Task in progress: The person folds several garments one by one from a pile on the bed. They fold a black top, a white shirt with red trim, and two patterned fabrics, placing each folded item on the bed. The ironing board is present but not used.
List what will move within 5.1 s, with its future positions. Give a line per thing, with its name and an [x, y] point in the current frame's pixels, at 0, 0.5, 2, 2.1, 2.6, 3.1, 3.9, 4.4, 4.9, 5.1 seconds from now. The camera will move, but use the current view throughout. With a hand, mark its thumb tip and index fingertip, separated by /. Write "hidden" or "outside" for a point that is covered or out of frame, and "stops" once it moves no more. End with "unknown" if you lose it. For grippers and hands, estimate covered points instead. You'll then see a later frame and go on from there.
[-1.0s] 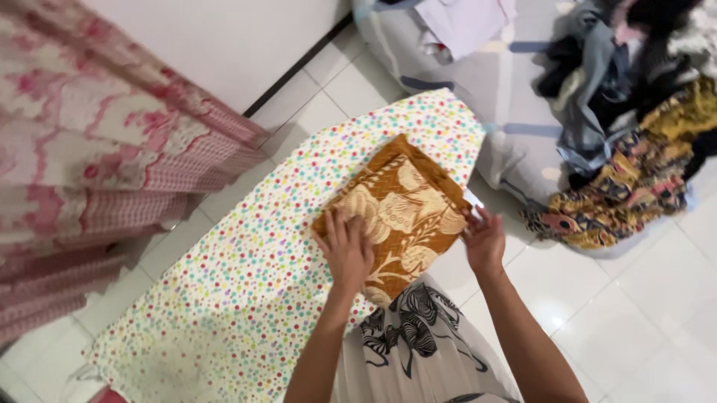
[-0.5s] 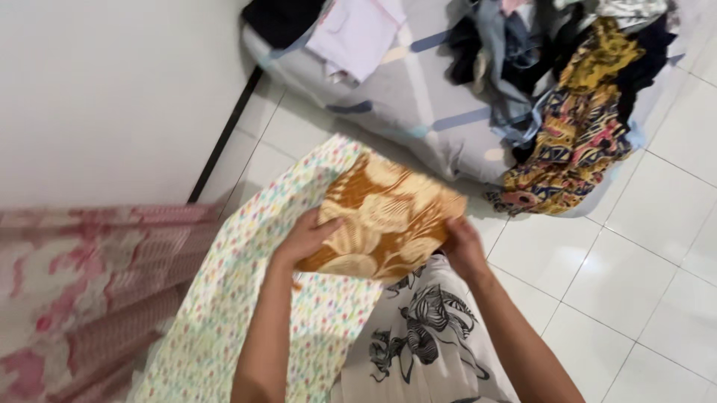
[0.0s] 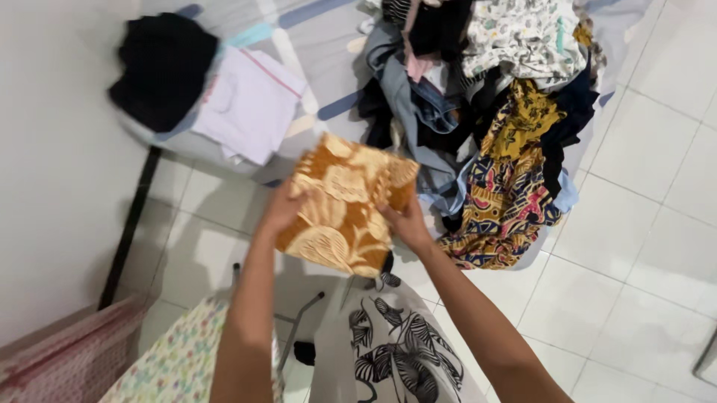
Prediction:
brown floral folded fabric: [345, 205] [332, 221] stops
yellow, navy and pink patterned garment: [501, 210] [497, 136] [379, 351] [417, 362] [502, 390] outside [477, 397] outside outside [458, 380]
left hand: [311, 189]/[303, 170] [381, 173]/[375, 164] [378, 293]/[371, 288] [389, 300]/[391, 297] [443, 324]/[456, 335] [462, 349]/[459, 348] [430, 284]/[442, 281] outside [422, 296]/[439, 275] [343, 223]/[353, 215]
right hand: [380, 204]/[399, 175] [458, 154]/[470, 149] [390, 344]/[389, 317] [406, 359]/[409, 339] [460, 371]/[477, 362] [476, 339]/[470, 338] [466, 335]/[478, 322] [504, 261]/[511, 259] [474, 317]/[478, 303] [523, 310]/[537, 292]

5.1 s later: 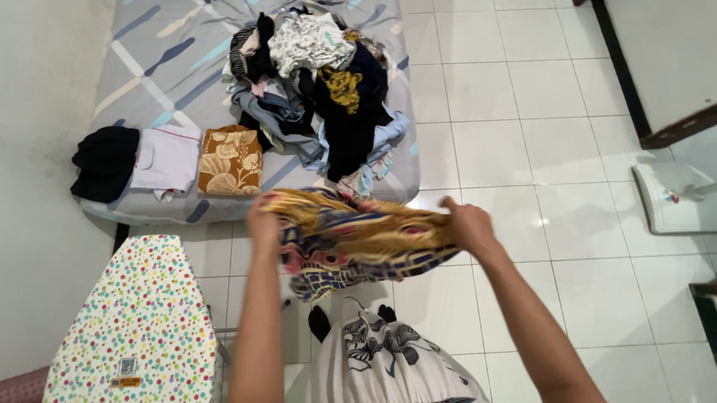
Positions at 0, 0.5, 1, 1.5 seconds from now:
yellow, navy and pink patterned garment: [356, 240] [343, 230] [432, 226] [436, 240]
left hand: [276, 201]/[282, 194] [396, 229]/[400, 228] [382, 317]/[392, 307] [334, 291]/[331, 282]
right hand: [440, 225]/[443, 207] [361, 255]/[361, 234] [447, 195]/[459, 169] [433, 196]/[442, 155]

